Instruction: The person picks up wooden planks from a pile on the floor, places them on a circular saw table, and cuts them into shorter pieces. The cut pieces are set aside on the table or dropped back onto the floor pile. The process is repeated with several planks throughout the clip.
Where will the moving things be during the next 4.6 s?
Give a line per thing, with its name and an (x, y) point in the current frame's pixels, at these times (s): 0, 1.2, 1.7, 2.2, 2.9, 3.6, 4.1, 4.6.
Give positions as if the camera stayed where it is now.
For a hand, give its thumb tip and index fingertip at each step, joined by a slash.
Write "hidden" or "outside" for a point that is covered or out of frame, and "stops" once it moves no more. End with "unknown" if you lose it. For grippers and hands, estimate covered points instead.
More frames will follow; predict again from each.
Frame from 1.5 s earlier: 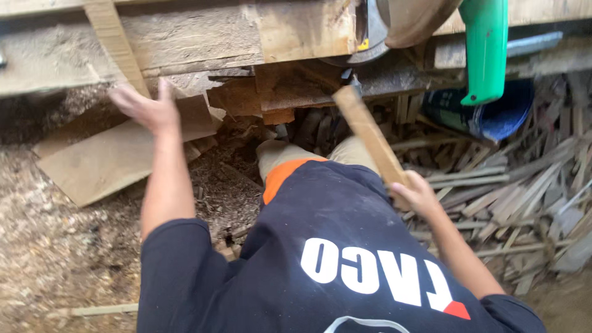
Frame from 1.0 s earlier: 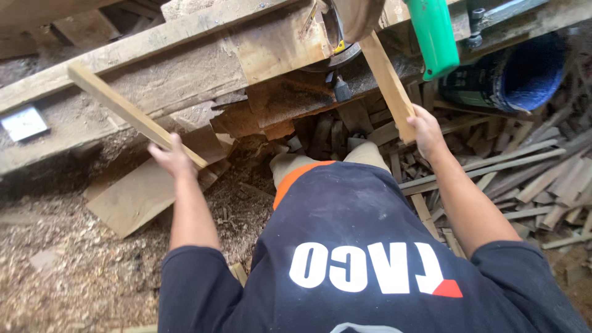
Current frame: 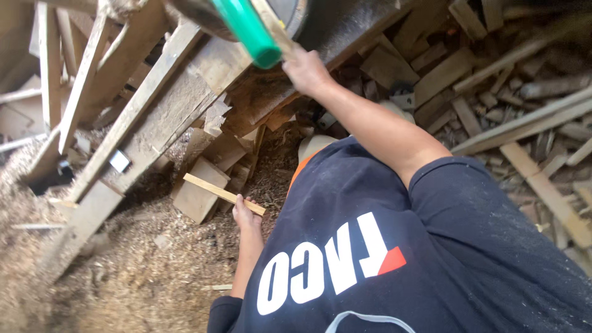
short pale wooden slat: (224, 194) (233, 184) (239, 160) (264, 117) (265, 111) (272, 89) (274, 109) (249, 161)
short brown wooden slat: (272, 23) (262, 19) (281, 23) hidden hidden outside (373, 41) (287, 150)
left hand: (236, 190)/(240, 193) (246, 186)/(247, 190) (260, 166)/(256, 167) (289, 120)/(285, 120) (295, 111)/(291, 112) (304, 92)/(298, 93) (301, 107)/(304, 105) (275, 152)/(279, 145)
right hand: (283, 62)/(283, 43) (279, 50)/(279, 54) (297, 33)/(303, 44) outside outside outside (443, 13)/(428, 29) (347, 89)/(350, 91)

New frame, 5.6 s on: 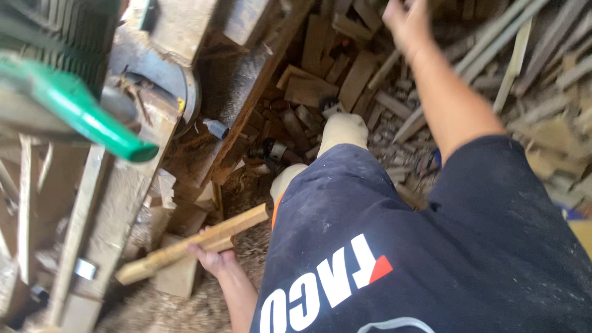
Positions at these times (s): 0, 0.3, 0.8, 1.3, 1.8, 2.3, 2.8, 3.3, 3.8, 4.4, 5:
short pale wooden slat: (176, 260) (174, 236) (154, 204) (126, 183) (187, 188) (252, 200) (357, 195) (429, 242) (429, 263) (440, 264) hidden
short brown wooden slat: (208, 237) (215, 208) (165, 170) (132, 172) (196, 177) (262, 192) (369, 194) (433, 242) (435, 263) (445, 265) hidden
left hand: (184, 246)/(199, 229) (212, 212)/(211, 201) (194, 189)/(192, 175) (183, 182)/(179, 169) (211, 192)/(206, 176) (262, 198)/(274, 191) (375, 206)/(384, 199) (378, 222)/(369, 204) (400, 230)/(391, 215) (384, 243)/(372, 235) (364, 247)/(352, 245)
right hand: (364, 8)/(380, 10) (284, 160)/(268, 146) (245, 165)/(226, 152) (205, 190)/(191, 171) (255, 210)/(243, 186) (293, 216)/(281, 227) (357, 223)/(336, 221) (420, 245)/(405, 242) (437, 259)/(429, 253) (452, 263)/(443, 256) (417, 243)/(404, 246)

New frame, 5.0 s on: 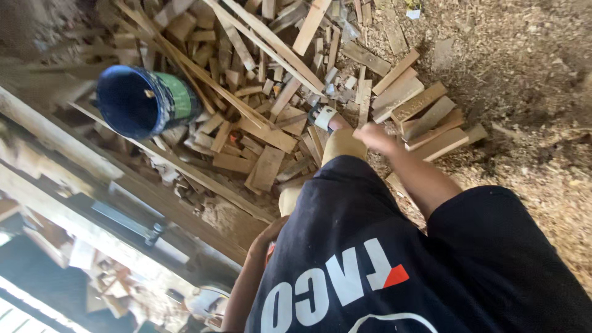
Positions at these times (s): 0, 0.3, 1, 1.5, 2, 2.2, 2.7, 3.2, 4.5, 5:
long pale wooden plank: hidden hidden hidden hidden hidden hidden (262, 63) (262, 63) (200, 74) (173, 148)
left hand: (307, 209)/(317, 209) (305, 216)/(316, 213) (301, 245)/(306, 240) (300, 233)/(303, 227) (306, 237)/(311, 229) (306, 242)/(312, 234) (305, 245)/(311, 236) (336, 230)/(334, 235) (277, 220)/(271, 214) (196, 204)/(200, 199)
right hand: (347, 128)/(356, 138) (354, 144)/(361, 147) (370, 208)/(373, 205) (346, 158)/(348, 157) (332, 163)/(334, 160) (325, 179)/(327, 171) (271, 151)/(279, 147) (229, 127)/(235, 115) (267, 163)/(269, 161) (232, 216)/(228, 211)

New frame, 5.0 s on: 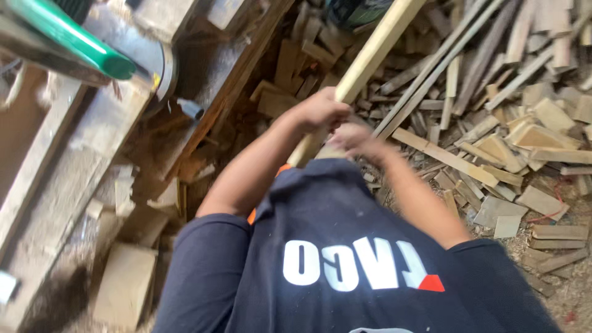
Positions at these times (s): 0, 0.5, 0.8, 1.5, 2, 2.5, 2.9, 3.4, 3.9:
long pale wooden plank: (375, 54) (361, 16) outside outside (412, 23) (395, 48) (254, 46) (148, 110) (206, 216)
left hand: (355, 108)/(352, 108) (310, 115)/(310, 118) (289, 128)/(289, 115) (296, 136)/(284, 107) (396, 74)/(374, 6) (323, 48)/(321, 40) (172, 107)/(144, 86) (166, 140)/(117, 147) (214, 205)/(201, 196)
right hand: (331, 146)/(328, 136) outside outside (371, 68)/(363, 50) (423, 34)/(436, 29) (427, 45)/(438, 48) (320, 94)/(314, 71) (239, 153)/(203, 130) (318, 115)/(307, 102)

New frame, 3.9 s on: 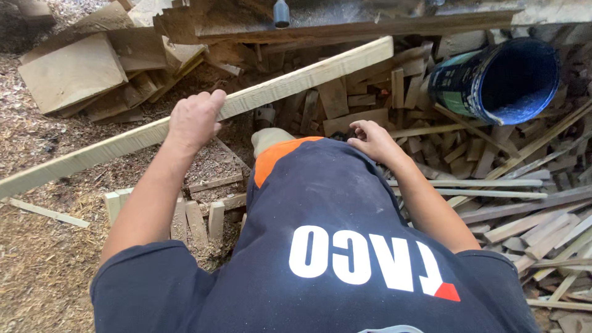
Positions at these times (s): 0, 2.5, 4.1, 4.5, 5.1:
long pale wooden plank: (199, 116) hidden hidden hidden outside
right hand: (349, 143)/(352, 126) (343, 133)/(353, 133) (328, 132)/(338, 135) (332, 135)/(343, 136) (334, 151)/(343, 150)

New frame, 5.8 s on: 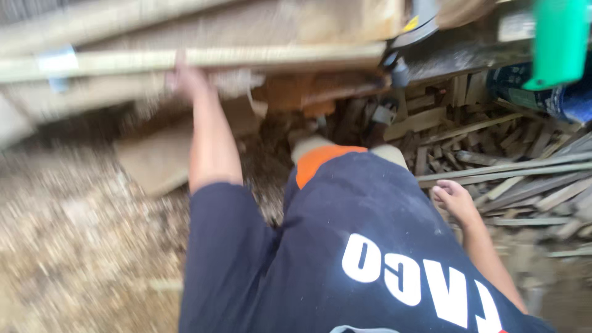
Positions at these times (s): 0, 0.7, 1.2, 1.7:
long pale wooden plank: (180, 62) (136, 104) (188, 119) (215, 74)
left hand: (178, 51)/(166, 71) (138, 166)/(117, 168) (192, 132)/(171, 122) (231, 86)/(220, 66)
right hand: (431, 185)/(434, 179) (423, 168)/(425, 163) (432, 177)/(434, 172) (421, 203)/(423, 198)

